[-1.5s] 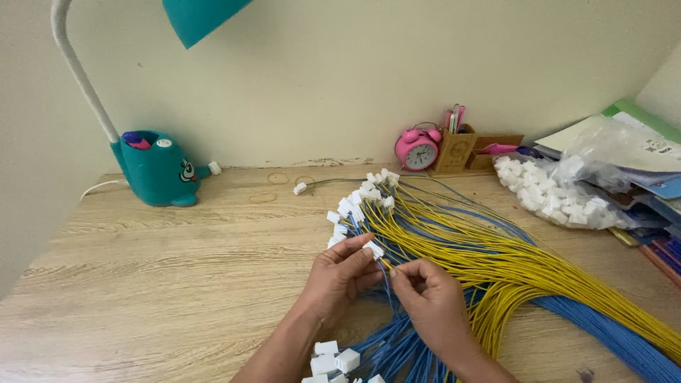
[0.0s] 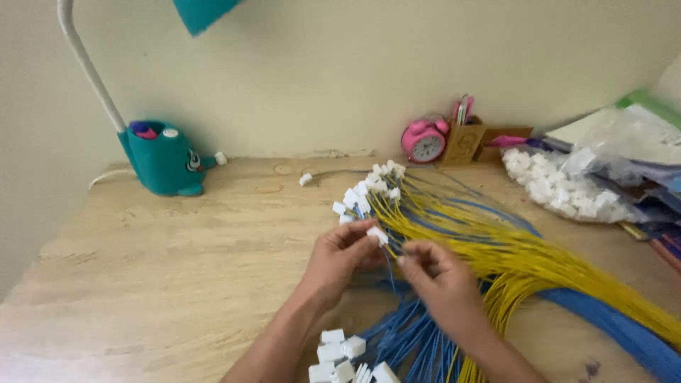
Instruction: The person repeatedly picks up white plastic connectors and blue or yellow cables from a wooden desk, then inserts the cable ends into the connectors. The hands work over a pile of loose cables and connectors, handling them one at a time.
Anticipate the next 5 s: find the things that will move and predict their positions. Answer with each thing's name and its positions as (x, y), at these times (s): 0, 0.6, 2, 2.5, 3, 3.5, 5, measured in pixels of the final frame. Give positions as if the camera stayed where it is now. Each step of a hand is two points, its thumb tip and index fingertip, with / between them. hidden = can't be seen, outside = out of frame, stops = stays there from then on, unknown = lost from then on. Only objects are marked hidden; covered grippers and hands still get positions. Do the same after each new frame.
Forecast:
white connector with blue cable: (378, 235) (362, 242) hidden (356, 243) stops
white connector with blue cable: hidden hidden hidden hidden (349, 337) (362, 286) (331, 250)
left hand: (378, 239)/(380, 224) (366, 239)/(366, 225) (368, 232)/(373, 228) (389, 309)/(388, 296) (359, 372)/(361, 328) (354, 362)/(364, 328) (330, 254)/(332, 238)
right hand: (403, 262)/(400, 250) (396, 313)/(390, 307) (394, 328)/(399, 321) (384, 323)/(389, 317) (398, 315)/(388, 317) (406, 281)/(402, 290) outside

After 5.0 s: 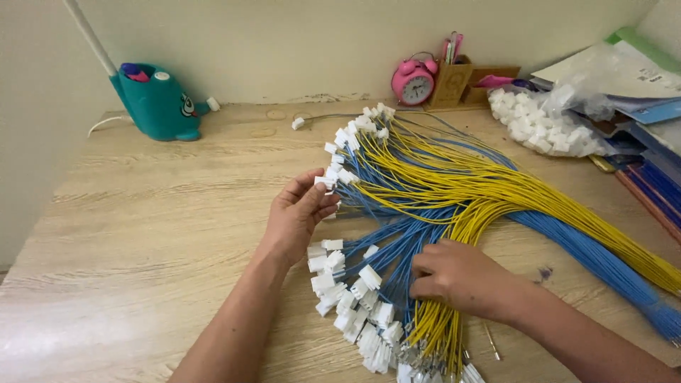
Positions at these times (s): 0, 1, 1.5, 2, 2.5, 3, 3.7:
white connector with blue cable: (323, 183) (329, 170) (335, 171) stops
yellow cable: hidden (370, 177) (365, 185) (364, 187) (363, 186) (361, 186) (358, 183)
left hand: (322, 186)/(324, 172) (326, 170)/(328, 163) (329, 175)/(329, 165) stops
right hand: (420, 292)/(413, 293) (380, 174)/(379, 187) (375, 183)/(379, 199) (373, 188)/(382, 200) (373, 190)/(381, 199) (372, 190)/(382, 201) (367, 185)/(373, 197)

